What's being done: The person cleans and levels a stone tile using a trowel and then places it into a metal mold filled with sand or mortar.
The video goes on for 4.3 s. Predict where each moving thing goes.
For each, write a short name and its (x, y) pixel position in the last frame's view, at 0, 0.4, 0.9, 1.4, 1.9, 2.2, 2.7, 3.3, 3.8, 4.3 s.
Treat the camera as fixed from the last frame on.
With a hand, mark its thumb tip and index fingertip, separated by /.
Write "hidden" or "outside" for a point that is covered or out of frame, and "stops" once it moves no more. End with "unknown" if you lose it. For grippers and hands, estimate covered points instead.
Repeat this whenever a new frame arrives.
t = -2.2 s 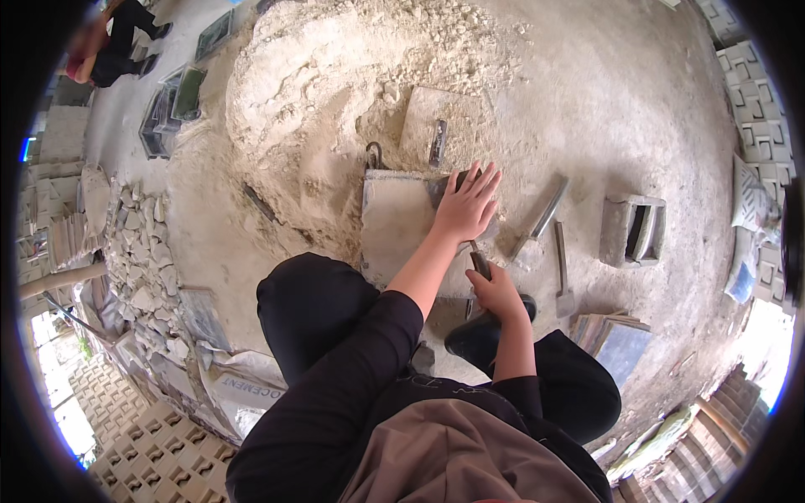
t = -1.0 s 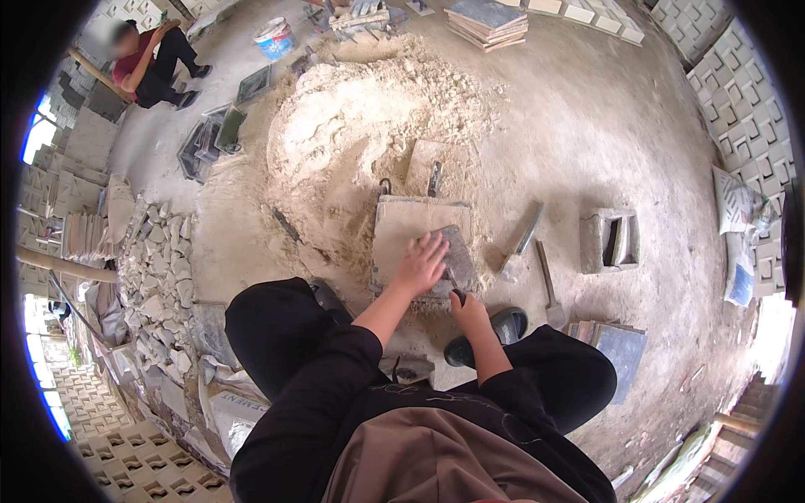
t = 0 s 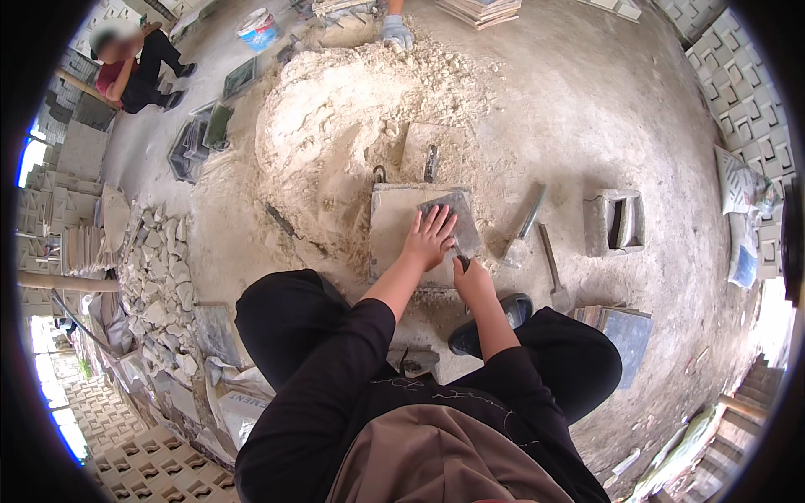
square-bladed metal trowel with dark handle: (453, 229) (456, 217) (460, 206) (407, 261) (412, 268) (419, 259) (440, 235) (458, 220) (468, 211) (408, 236)
right hand: (456, 257)/(469, 266) (459, 247)/(474, 252) (463, 238)/(476, 247) (414, 300)/(426, 303) (418, 304)/(426, 310) (431, 292)/(444, 295) (451, 270)/(464, 275) (473, 254)/(485, 259) (483, 242)/(493, 248) (421, 270)/(435, 277)

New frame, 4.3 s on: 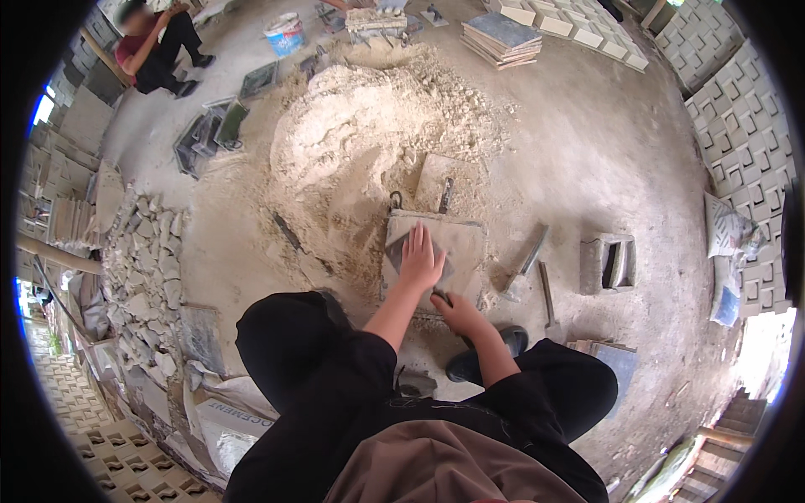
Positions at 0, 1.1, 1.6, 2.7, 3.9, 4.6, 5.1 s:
square-bladed metal trowel with dark handle: (423, 264) (413, 253) (400, 215) (408, 265) (431, 289) (427, 242) (433, 241)
left hand: (443, 252)/(425, 227) (419, 248)/(414, 227) (399, 209)/(394, 192) (414, 267)/(410, 240) (440, 295)/(436, 278) (431, 249)/(435, 225) (437, 247)/(432, 233)
right hand: (434, 298)/(444, 306) (417, 277)/(431, 283) (404, 236)/(420, 248) (408, 294)/(421, 301) (427, 325)/(439, 329) (423, 266)/(435, 275) (429, 271)/(438, 277)

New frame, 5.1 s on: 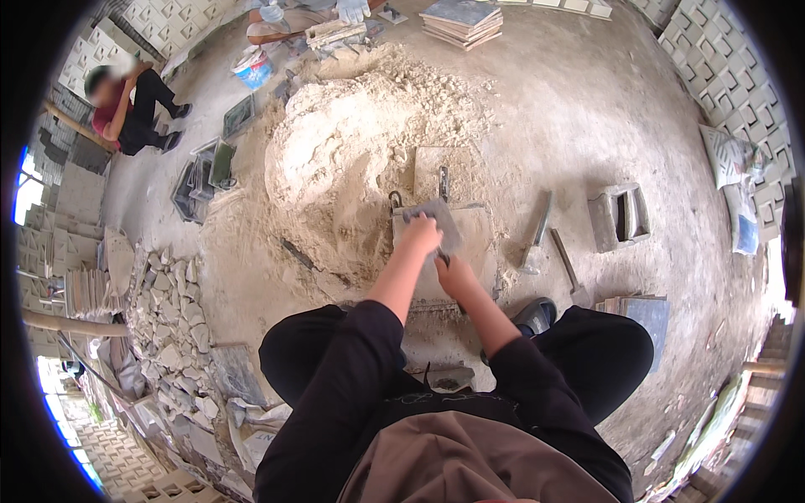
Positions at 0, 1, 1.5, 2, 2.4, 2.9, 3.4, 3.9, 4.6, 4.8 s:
square-bladed metal trowel with dark handle: (434, 230) (464, 245) (459, 226) (504, 206) (504, 207) (504, 217) (483, 226) (467, 232) (463, 220) (459, 234)
left hand: (440, 235)/(432, 222) (460, 254)/(458, 235) (454, 235)/(451, 217) (404, 224)/(398, 202) (417, 280)/(414, 249) (432, 266)/(426, 238) (433, 257)/(426, 233) unknown
right hand: (436, 260)/(448, 264) (463, 275)/(474, 281) (455, 254)/(464, 260) (500, 231)/(504, 241) (502, 234)/(511, 236) (503, 247)/(513, 250) (492, 246)/(498, 258) (483, 258)/(488, 274) (476, 242)/(485, 261) (465, 253)/(476, 270)

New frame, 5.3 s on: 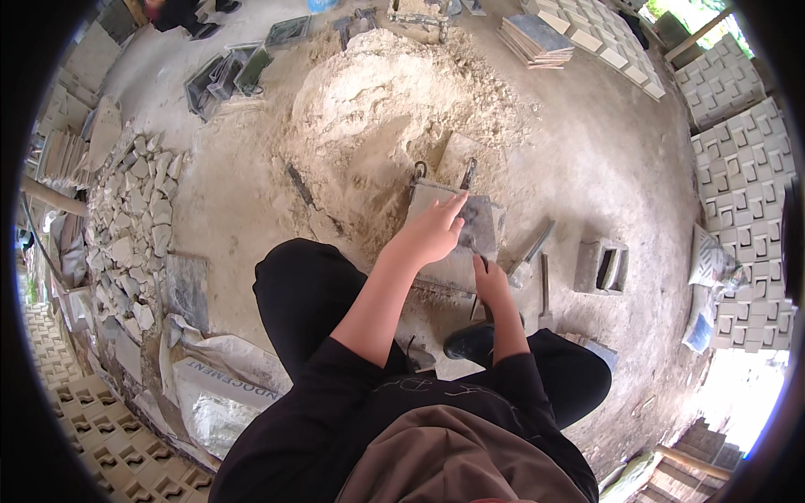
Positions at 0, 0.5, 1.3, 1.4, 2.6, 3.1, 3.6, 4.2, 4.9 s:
square-bladed metal trowel with dark handle: (475, 230) (469, 275) (505, 254) (512, 258) (492, 261) (505, 257) (499, 246) (481, 256) (476, 235)
left hand: (461, 220)/(462, 195) (456, 222)/(456, 206) (457, 224)/(457, 207) (457, 224)/(457, 208) (459, 228)/(459, 211) (459, 228)/(460, 211) (462, 228)/(462, 211) (462, 230)/(462, 215) (470, 235)/(470, 222)
right hand: (476, 256)/(482, 268) (468, 301)/(473, 311) (505, 288)/(497, 300) (511, 291)/(501, 303) (511, 287)/(501, 310) (516, 285)/(502, 306) (514, 270)/(504, 292) (483, 286)/(487, 281) (474, 261)/(479, 256)

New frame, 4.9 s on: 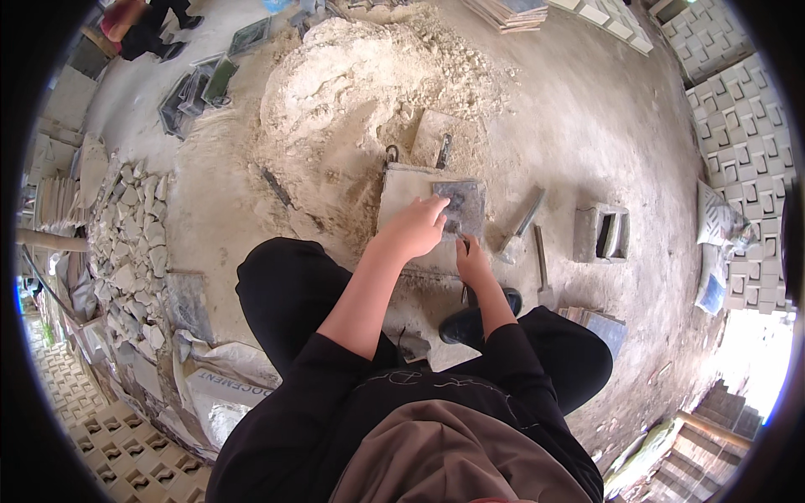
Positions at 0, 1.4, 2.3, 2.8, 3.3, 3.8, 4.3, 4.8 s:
square-bladed metal trowel with dark handle: (458, 213) (454, 249) (463, 196) (451, 249) (458, 241) (466, 213) (469, 190) (436, 195)
left hand: (441, 216)/(442, 202) (435, 223)/(437, 210) (453, 208)/(459, 191) (457, 261)/(454, 247) (460, 259)/(457, 237) (468, 226)/(466, 207) (467, 197)/(462, 190) (437, 204)/(435, 201)
right hand: (458, 240)/(464, 233) (449, 280)/(457, 278) (459, 215)/(465, 221) (453, 279)/(456, 272) (455, 272)/(461, 266) (465, 240)/(468, 229) (467, 207)/(469, 202) (437, 216)/(434, 217)

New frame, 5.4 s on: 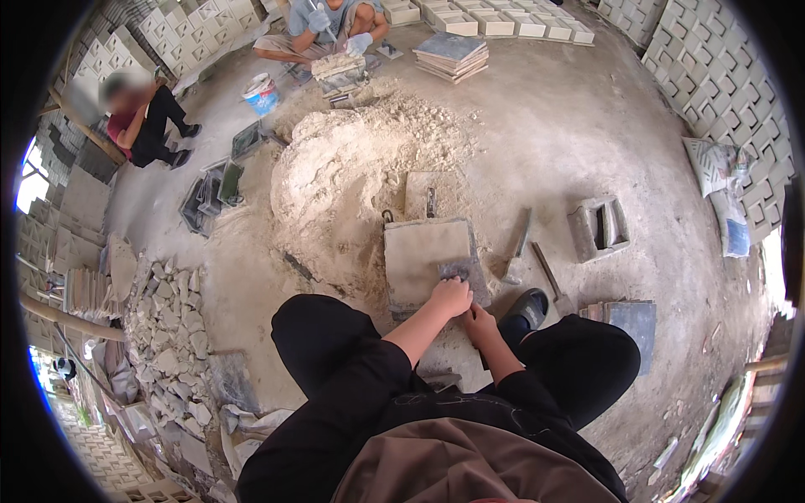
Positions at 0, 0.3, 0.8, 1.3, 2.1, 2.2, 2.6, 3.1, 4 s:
square-bladed metal trowel with dark handle: (463, 285) (466, 277) (472, 239) (461, 243) (457, 282) (456, 279) (459, 261) (459, 247) (443, 204)
left hand: (470, 295)/(462, 289) (461, 294)/(462, 274) (460, 253)/(466, 236) (463, 223)/(469, 206) (475, 269)/(477, 250) (475, 266)/(477, 246) (476, 244)/(478, 226) (475, 226)/(476, 210) (457, 193)/(455, 176)
right hand: (467, 310)/(470, 307) (467, 299)/(470, 297) (473, 256)/(475, 257) (464, 258)/(468, 255) (471, 305)/(471, 298) (471, 300)/(471, 294) (473, 281)/(473, 276) (474, 261)/(474, 259) (457, 221)/(460, 219)

